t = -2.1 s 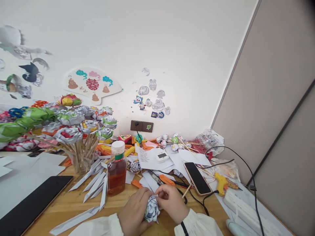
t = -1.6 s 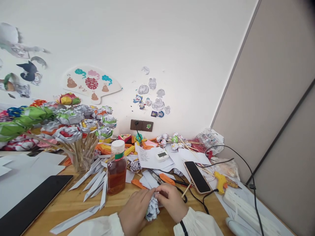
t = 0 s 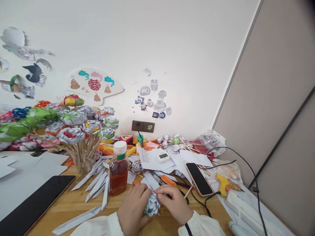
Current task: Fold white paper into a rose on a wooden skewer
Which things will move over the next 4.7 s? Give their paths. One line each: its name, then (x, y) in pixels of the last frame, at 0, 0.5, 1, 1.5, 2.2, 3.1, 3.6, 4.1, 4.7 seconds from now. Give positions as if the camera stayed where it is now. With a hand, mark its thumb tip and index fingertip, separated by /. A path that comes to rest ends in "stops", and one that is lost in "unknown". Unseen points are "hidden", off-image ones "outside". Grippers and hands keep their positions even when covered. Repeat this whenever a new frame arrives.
white paper rose: (152, 205) (151, 201) (150, 200) (149, 199) (148, 198) (155, 202) (152, 215) (150, 222) (151, 205)
left hand: (151, 214)/(154, 198) (149, 206)/(154, 189) (151, 205)/(152, 190) (147, 204)/(151, 192) (149, 202)/(149, 188) (158, 210)/(158, 194) (154, 202)/(152, 204) (152, 208)/(149, 209) (151, 221)/(157, 198)
right hand: (157, 194)/(153, 194) (160, 189)/(155, 194) (158, 191)/(155, 197) (158, 194)/(152, 193) (157, 192)/(155, 191) (159, 190)/(160, 191) (154, 201)/(156, 199) (155, 209)/(154, 206) (159, 197)/(159, 197)

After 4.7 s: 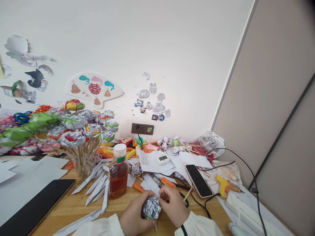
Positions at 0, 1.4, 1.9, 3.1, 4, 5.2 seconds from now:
white paper rose: (151, 208) (148, 201) (150, 203) (152, 206) (152, 206) (148, 198)
left hand: (152, 224)/(157, 200) (153, 206)/(156, 190) (154, 214)/(157, 195) (151, 219)/(158, 195) (151, 217)/(159, 195) (155, 205)/(155, 186)
right hand: (159, 199)/(159, 199) (163, 186)/(158, 188) (157, 192)/(157, 197) (158, 194)/(162, 195) (160, 193)/(159, 197) (160, 202)/(154, 190)

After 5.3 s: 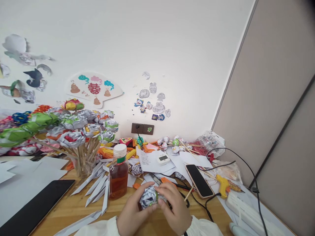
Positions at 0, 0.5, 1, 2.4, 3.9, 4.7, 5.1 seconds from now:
white paper rose: (149, 198) (151, 202) (149, 207) (149, 207) (145, 201) stops
left hand: (156, 203)/(154, 184) (157, 216)/(154, 189) (154, 211)/(157, 193) (150, 212)/(157, 195) (147, 205)/(153, 193) (147, 209)/(154, 198) (150, 208)/(153, 198)
right hand: (160, 201)/(154, 189) (158, 192)/(157, 194) (157, 196)/(155, 194) (156, 198)/(159, 197) (155, 203)/(149, 195) (155, 204)/(150, 202) (154, 206)/(150, 206)

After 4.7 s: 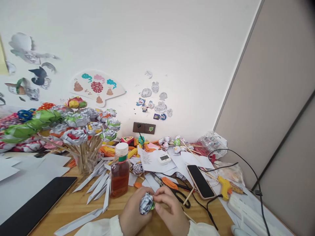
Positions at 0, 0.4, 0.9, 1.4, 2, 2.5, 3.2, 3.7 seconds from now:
white paper rose: (146, 204) (146, 202) (148, 201) (145, 197) (149, 206) (151, 215) stops
wooden skewer: (188, 216) (188, 216) hidden hidden (186, 207) (184, 201) (187, 205) (187, 206)
left hand: (148, 209)/(155, 197) (151, 207)/(154, 198) (157, 212)/(155, 184) (151, 200)/(152, 193) (151, 215)/(154, 188) (151, 224)/(156, 190) (152, 226)/(161, 199) (152, 226)/(160, 198)
right hand: (156, 204)/(151, 202) (155, 205)/(151, 205) (155, 205)/(156, 205) (165, 193)/(165, 192) (162, 194)/(158, 196) (158, 203)/(156, 206) (158, 204)/(155, 208) (159, 203)/(157, 201)

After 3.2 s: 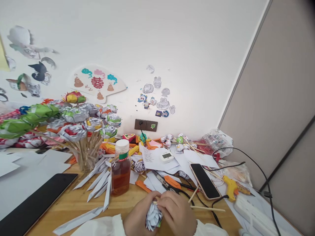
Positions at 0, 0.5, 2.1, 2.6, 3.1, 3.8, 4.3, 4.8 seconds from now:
white paper rose: (154, 216) (154, 217) (154, 216) (154, 207) (153, 199) (154, 211) (155, 214) (155, 214)
wooden skewer: (192, 207) (191, 208) (189, 208) (193, 206) (192, 207) (182, 206) (188, 199) (192, 205)
left hand: (154, 227)/(163, 199) (154, 227)/(163, 198) (154, 227)/(161, 196) (154, 221)/(160, 191) (157, 217)/(155, 184) (155, 223)/(162, 200) stops
right hand: (160, 205)/(157, 208) (161, 204)/(160, 201) (161, 203)/(155, 198) (165, 195)/(162, 195) (166, 197)/(162, 201) (171, 198)/(167, 202) (164, 205)/(158, 200) (163, 203)/(160, 203)

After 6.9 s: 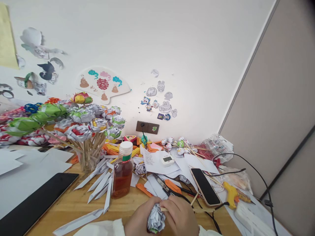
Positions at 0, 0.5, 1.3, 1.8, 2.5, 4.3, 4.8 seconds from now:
white paper rose: (156, 219) (156, 219) (158, 206) (154, 212) (157, 218) hidden hidden
wooden skewer: (193, 210) (193, 211) (186, 210) (181, 214) (191, 207) (216, 181) (216, 181)
left hand: (156, 230)/(165, 204) (155, 230)/(163, 202) (151, 223)/(160, 191) (155, 221)/(157, 190) (153, 228)/(162, 200) unknown
right hand: (165, 207)/(161, 209) (165, 209)/(160, 207) (171, 202)/(167, 204) (167, 208)/(164, 210) (169, 203)/(162, 202) (218, 184)/(220, 182) (216, 190)/(217, 186)

